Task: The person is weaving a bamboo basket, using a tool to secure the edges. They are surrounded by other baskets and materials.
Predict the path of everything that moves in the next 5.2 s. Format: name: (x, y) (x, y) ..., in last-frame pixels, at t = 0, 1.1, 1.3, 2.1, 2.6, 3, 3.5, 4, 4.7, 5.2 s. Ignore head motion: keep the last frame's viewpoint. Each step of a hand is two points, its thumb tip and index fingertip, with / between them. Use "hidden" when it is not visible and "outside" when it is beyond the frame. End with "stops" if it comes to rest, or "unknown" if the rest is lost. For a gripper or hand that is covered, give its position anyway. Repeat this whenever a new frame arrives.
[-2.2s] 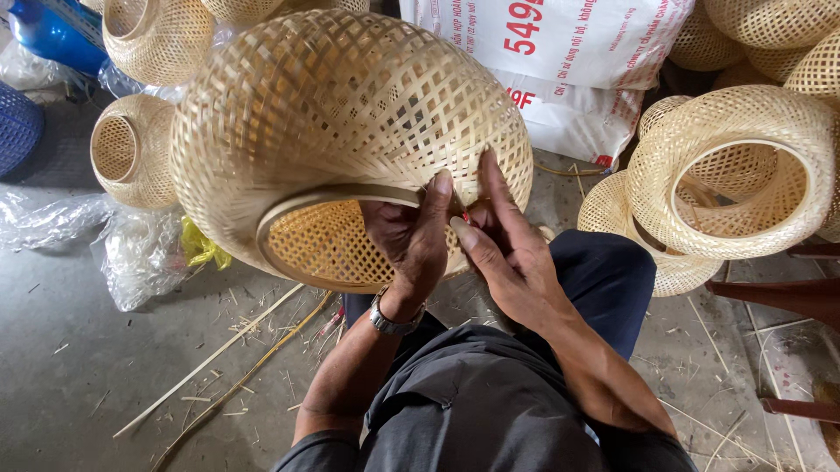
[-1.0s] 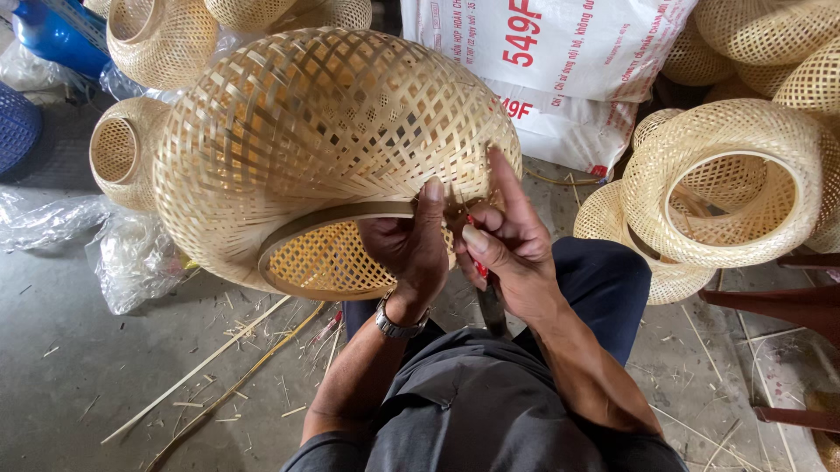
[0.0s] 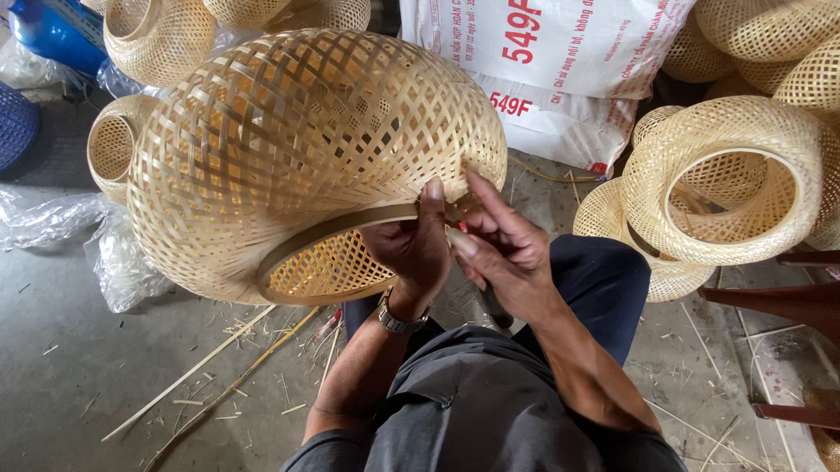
large woven bamboo basket: (316, 165) (322, 176) (324, 176) (339, 144) (355, 143) (376, 148) (364, 144) (328, 132) (349, 141) (339, 135)
knife with red band and dark handle: (478, 260) (475, 231) (474, 231) (543, 180) (534, 196) (562, 195) (546, 192) (528, 217) (563, 199) (539, 189)
left hand: (430, 187)/(431, 191) (424, 177)/(416, 175) (421, 177)/(400, 172) (410, 167)/(399, 178) (428, 170)/(403, 165) (437, 169)/(419, 142) (454, 155)/(427, 92) (453, 151)/(424, 116) (440, 150)/(416, 101) (442, 244)/(426, 180)
right hand: (460, 242)/(474, 172) (450, 204)/(460, 150) (450, 204)/(457, 150) (528, 166)/(546, 129) (502, 191)/(520, 139) (504, 176)/(535, 125) (525, 161)/(534, 116) (498, 217)/(531, 150) (543, 164)/(551, 131) (522, 169)/(527, 98)

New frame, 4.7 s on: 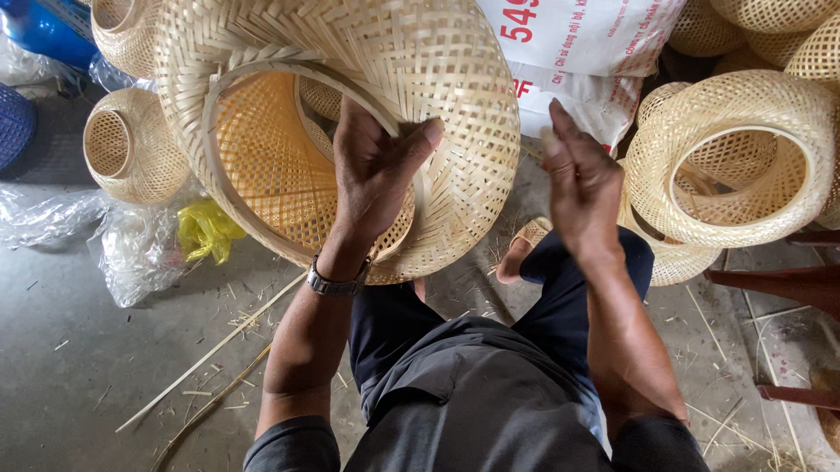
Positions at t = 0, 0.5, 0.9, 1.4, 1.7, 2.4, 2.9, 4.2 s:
large woven bamboo basket: (339, 121) (330, 118) (363, 150) (377, 144) (416, 112) (399, 62) (363, 46) (363, 109)
knife with red band and dark handle: (562, 177) (537, 168) (518, 191) (524, 199) (553, 198) (542, 205) (527, 224) (521, 203)
left hand: (432, 128)/(405, 77) (439, 228)/(421, 163) (434, 243)/(429, 198) (372, 109)/(393, 108) (410, 80)/(427, 56) (455, 67)/(466, 36) (471, 98)/(481, 67) (379, 114)/(380, 84)
right hand: (540, 141)/(548, 107) (518, 146)/(523, 74) (473, 174)/(482, 117) (484, 166)/(496, 119) (550, 139)/(555, 109) (548, 153)/(555, 118) (524, 174)/(520, 149) (487, 168)/(513, 125)

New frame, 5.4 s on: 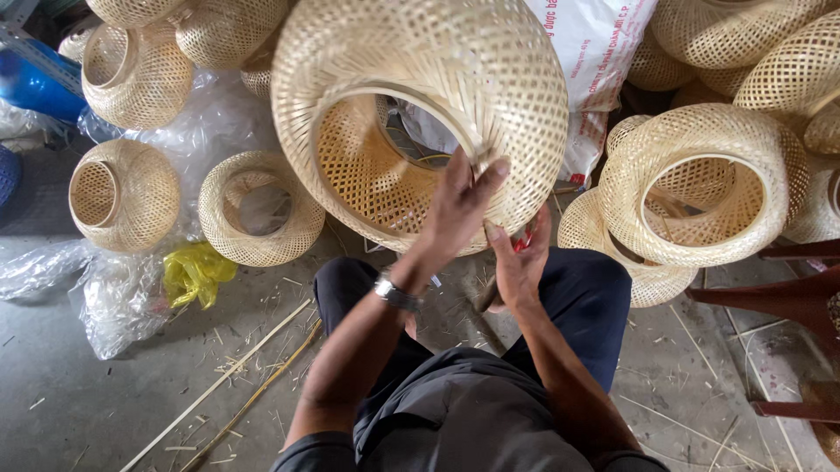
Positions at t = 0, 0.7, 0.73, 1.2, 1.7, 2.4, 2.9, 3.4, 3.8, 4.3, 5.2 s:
large woven bamboo basket: (420, 115) (377, 122) (382, 120) (452, 129) (457, 141) (448, 141) (448, 144) (452, 148) (442, 148) (409, 124) (377, 128)
knife with red band and dark handle: (509, 262) (515, 327) (515, 327) (529, 304) (571, 258) (587, 203) (586, 203) (575, 225) (565, 230) (588, 193) (507, 261)
left hand: (505, 163)/(499, 131) (478, 181)/(457, 159) (475, 179)/(457, 160) (351, 180)/(390, 156) (285, 190)/(327, 138) (307, 176)/(338, 150) (306, 172)/(326, 151) (324, 163)/(326, 129) (334, 178)/(323, 135) (340, 173)/(353, 135) (306, 162)/(327, 122)
right hand: (492, 228)/(529, 194) (503, 290)/(499, 296) (504, 290)/(500, 296) (539, 237)/(522, 236) (600, 200)/(579, 209) (578, 150)/(577, 160) (579, 149)/(578, 161) (606, 148)/(578, 174) (589, 160)/(567, 179) (629, 134)/(585, 132) (489, 257)/(530, 186)

